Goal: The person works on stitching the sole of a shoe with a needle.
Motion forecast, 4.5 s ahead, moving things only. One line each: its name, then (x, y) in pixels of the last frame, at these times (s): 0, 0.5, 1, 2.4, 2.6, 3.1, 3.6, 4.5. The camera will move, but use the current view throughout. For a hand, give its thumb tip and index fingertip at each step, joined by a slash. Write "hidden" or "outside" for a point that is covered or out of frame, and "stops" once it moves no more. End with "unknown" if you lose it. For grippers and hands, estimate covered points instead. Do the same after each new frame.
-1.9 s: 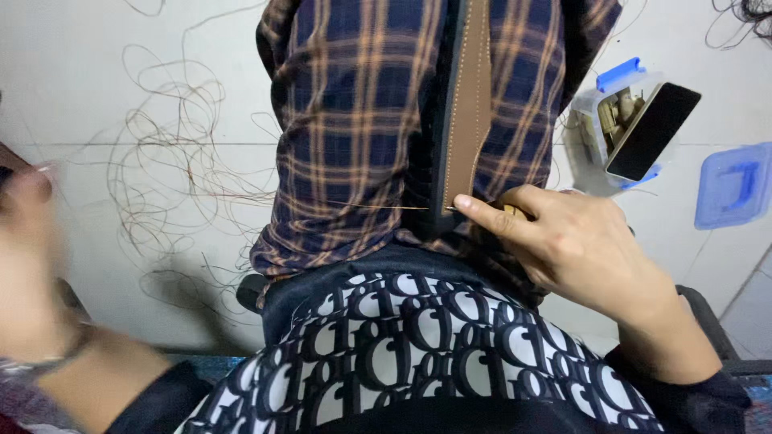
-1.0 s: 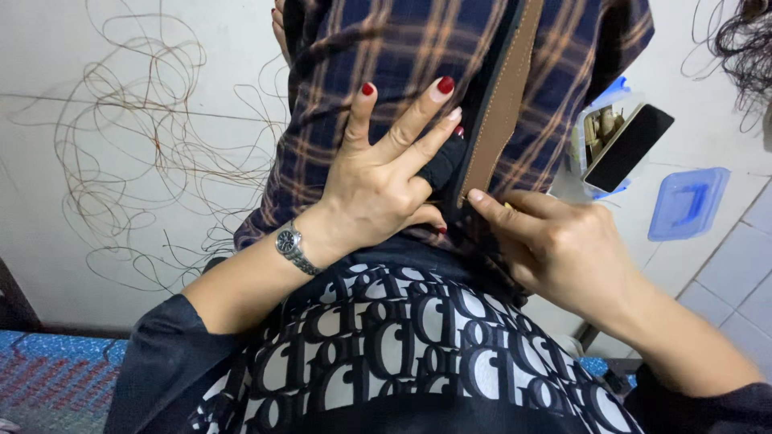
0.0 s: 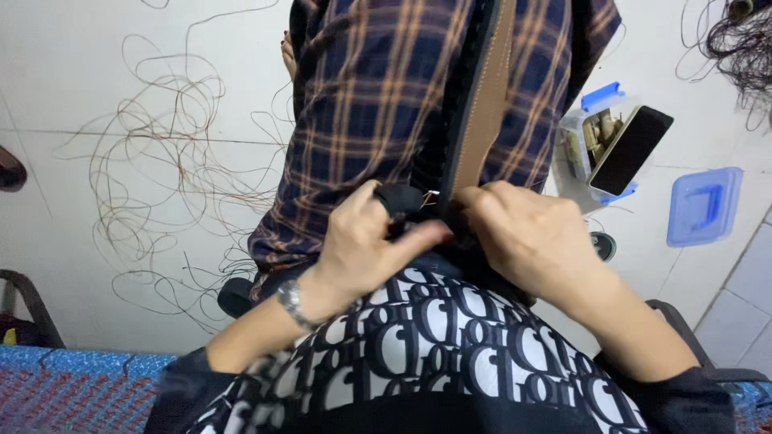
wooden-handled stitching awl: (456, 199) (516, 230) (489, 230) (518, 224) (511, 223) (511, 216) (499, 213) (509, 196)
tan stitching thread: (429, 199) (459, 202) (462, 206) (446, 208) (442, 213) (426, 203) (429, 196) (422, 201)
left hand: (435, 228)/(408, 212) (437, 237)/(396, 179) (438, 232)/(413, 212) (393, 263)/(357, 279) (375, 281)/(341, 300) (436, 241)/(401, 202) (439, 226)/(401, 194) (446, 236)/(402, 183)
right hand: (477, 216)/(468, 194) (486, 243)/(498, 203) (512, 229)/(494, 204) (474, 202)/(472, 205) (474, 206)/(473, 205) (498, 226)/(473, 199) (494, 209)/(463, 195) (509, 212)/(469, 185)

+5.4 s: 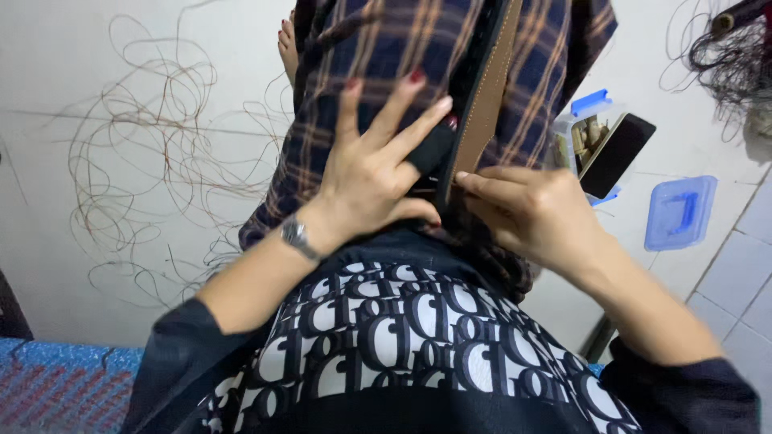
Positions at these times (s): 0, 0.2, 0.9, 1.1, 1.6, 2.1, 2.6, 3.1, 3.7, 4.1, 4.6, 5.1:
brown shoe with black sole: (482, 102) (482, 112) (473, 109) (479, 118) (477, 120) (479, 120) (479, 120) (478, 124) (485, 117) stops
wooden-handled stitching awl: (482, 193) (479, 190) (536, 245) (522, 238) (473, 236) (529, 215) (553, 169) (512, 205) (508, 208) (473, 197) (471, 192) (462, 194)
tan stitching thread: (425, 190) (429, 209) (460, 216) (463, 212) (442, 208) (464, 201) (450, 210) (409, 204) (428, 204) (423, 202) (433, 197) (435, 194)
left hand: (447, 232)/(401, 184) (411, 234)/(393, 226) (441, 232)/(397, 215) (437, 240)/(409, 172) (431, 230)/(409, 214) (413, 225)/(376, 232) (403, 270)/(359, 282) (395, 197)/(338, 133) (452, 240)/(408, 189) (447, 240)/(402, 196) (427, 217)/(430, 200) (432, 208)/(424, 193)
right hand: (471, 201)/(461, 180) (490, 201)/(501, 204) (553, 277)/(510, 225) (491, 249)/(500, 205) (487, 234)/(471, 213) (491, 224)/(488, 204) (517, 166)/(521, 177) (504, 225)/(477, 193) (509, 236)/(473, 188) (473, 211)/(477, 201) (487, 200)/(490, 202) (474, 203)/(469, 190)

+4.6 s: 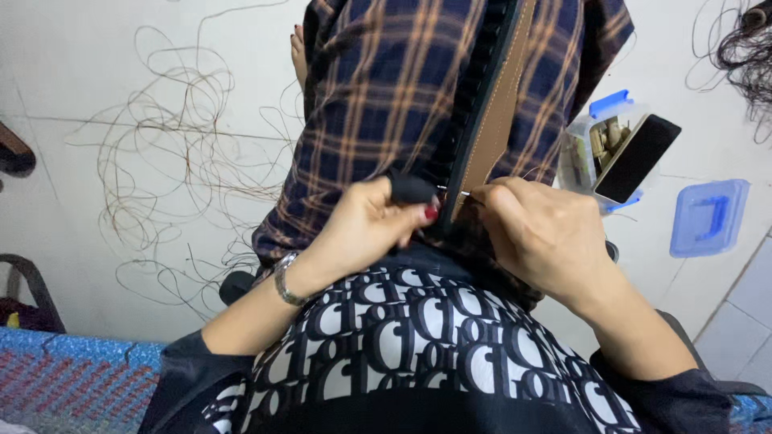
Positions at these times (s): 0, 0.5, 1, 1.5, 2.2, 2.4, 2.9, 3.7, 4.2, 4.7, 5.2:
wooden-handled stitching awl: (473, 195) (463, 198) (532, 248) (526, 260) (522, 233) (555, 230) (566, 169) (516, 207) (493, 200) (481, 197) (499, 216)
tan stitching thread: (434, 200) (436, 197) (472, 213) (472, 214) (461, 205) (436, 206) (461, 206) (425, 209) (425, 204) (439, 211) (445, 203)
left hand: (428, 220)/(432, 204) (433, 212)/(425, 196) (439, 231)/(404, 182) (449, 244)/(391, 233) (400, 207)/(383, 194) (411, 251)/(380, 248) (392, 264)/(356, 280) (434, 246)/(429, 161) (456, 247)/(411, 176) (415, 237)/(427, 223) (453, 239)/(417, 213)
right hand: (488, 203)/(492, 206) (475, 207)/(470, 193) (559, 278)/(517, 220) (497, 269)/(478, 255) (521, 212)/(528, 184) (492, 234)/(493, 230) (523, 151)/(530, 153) (507, 232)/(472, 189) (490, 219)/(462, 183) (491, 208)/(497, 199) (503, 239)/(475, 207)

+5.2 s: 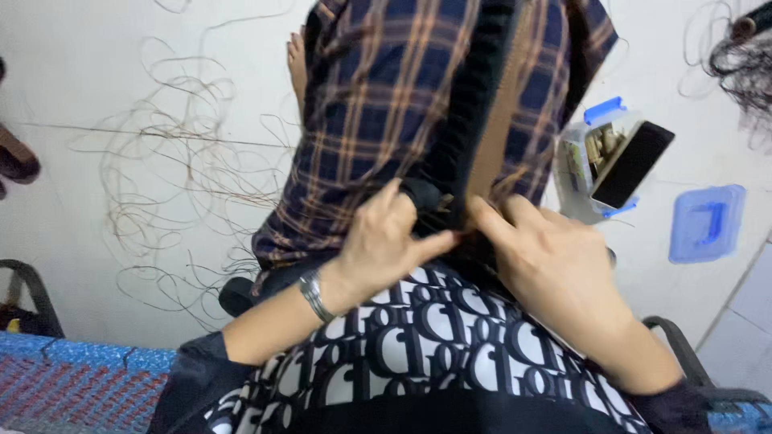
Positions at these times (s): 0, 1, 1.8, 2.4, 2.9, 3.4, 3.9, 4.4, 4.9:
wooden-handled stitching awl: (497, 215) (697, 226) (573, 155) (542, 221) (682, 190) (632, 109) (516, 202) (515, 209) (495, 207)
tan stitching thread: (444, 203) (465, 202) (452, 201) (468, 203) (446, 209) (491, 176) (425, 203) stops
left hand: (452, 238)/(417, 213) (324, 175)/(314, 176) (422, 243)/(382, 250) (443, 229)/(403, 203) (437, 269)/(418, 255) (334, 221)/(320, 232) (435, 249)/(413, 175) (448, 243)/(411, 182) (445, 248)/(414, 174)
right hand: (500, 237)/(473, 206) (669, 183)/(664, 182) (520, 152)/(528, 156) (498, 228)/(503, 200) (658, 185)/(641, 194) (593, 115)/(603, 105) (510, 217)/(478, 188) (513, 227)/(476, 188) (479, 211)/(468, 190)

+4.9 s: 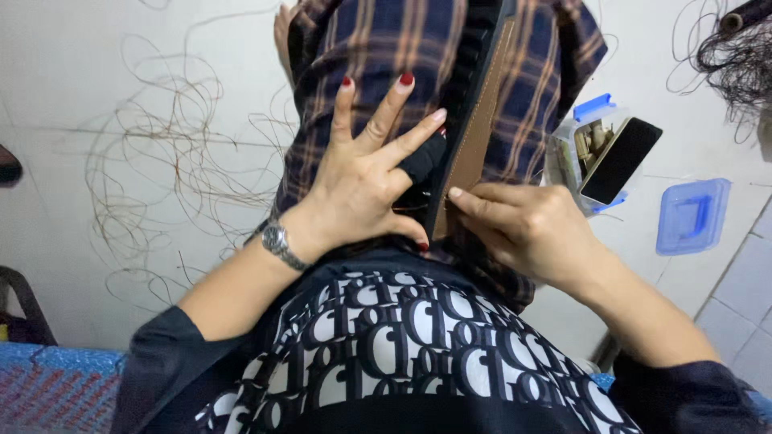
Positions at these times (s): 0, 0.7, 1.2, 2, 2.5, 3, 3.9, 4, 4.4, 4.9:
brown shoe with black sole: (470, 123) (452, 143) (454, 160) (446, 151) (452, 150) (451, 153) (452, 151) (450, 153) (453, 152) (458, 152)
wooden-handled stitching awl: (482, 211) (453, 207) (443, 227) (479, 229) (452, 231) (449, 227) (435, 214) (429, 217) (435, 216) (474, 240)
tan stitching thread: (413, 207) (412, 221) (417, 224) (358, 203) (402, 225) (413, 236) (415, 221) (406, 215) (418, 216) (424, 230)
left hand: (434, 251)/(401, 177) (402, 246)/(384, 239) (416, 253)/(410, 229) (275, 146)/(218, 118) (424, 267)/(409, 183) (400, 261)/(419, 236) (413, 241)/(412, 223) (399, 224)/(400, 209) (417, 236)/(414, 213) (434, 263)/(387, 237)
right hand: (467, 215)/(455, 194) (468, 225)/(463, 210) (467, 248)/(455, 236) (478, 244)/(451, 214) (470, 250)/(445, 218) (466, 236)/(474, 239) (455, 227)/(449, 214) (455, 230)/(449, 217) (456, 228)/(446, 215) (491, 263)/(452, 230)

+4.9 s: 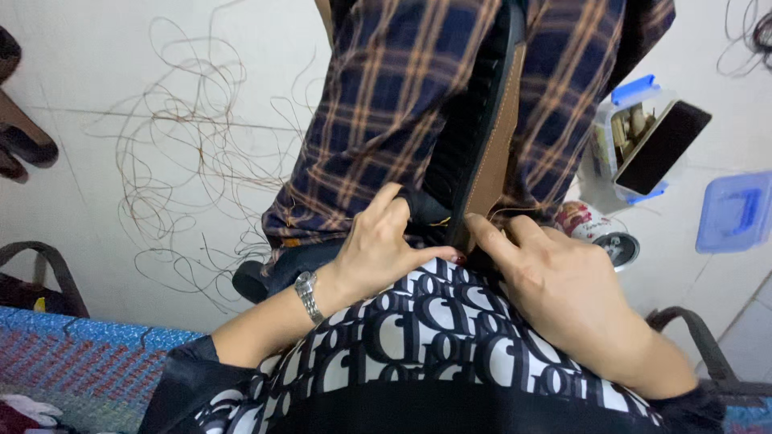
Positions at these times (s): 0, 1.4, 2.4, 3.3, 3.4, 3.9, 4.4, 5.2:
wooden-handled stitching awl: (497, 234) (573, 285) (510, 220) (473, 218) (469, 216) (477, 208) (465, 194) (497, 249)
tan stitching thread: (444, 222) (412, 218) (379, 199) (427, 230) (426, 223) (421, 226) (438, 196) (440, 208)
left hand: (453, 257)/(405, 228) (473, 289)/(464, 289) (244, 122)/(211, 96) (404, 258)/(408, 252) (406, 263)/(427, 251) (386, 240)/(382, 241) (436, 222)/(434, 204) (451, 260)/(446, 163)
right hand: (514, 259)/(474, 222) (500, 273)/(479, 252) (506, 236)/(474, 205) (495, 231)/(493, 230) (486, 228)/(494, 231) (489, 218)/(505, 231) (487, 211)/(487, 206) (469, 254)/(463, 234)

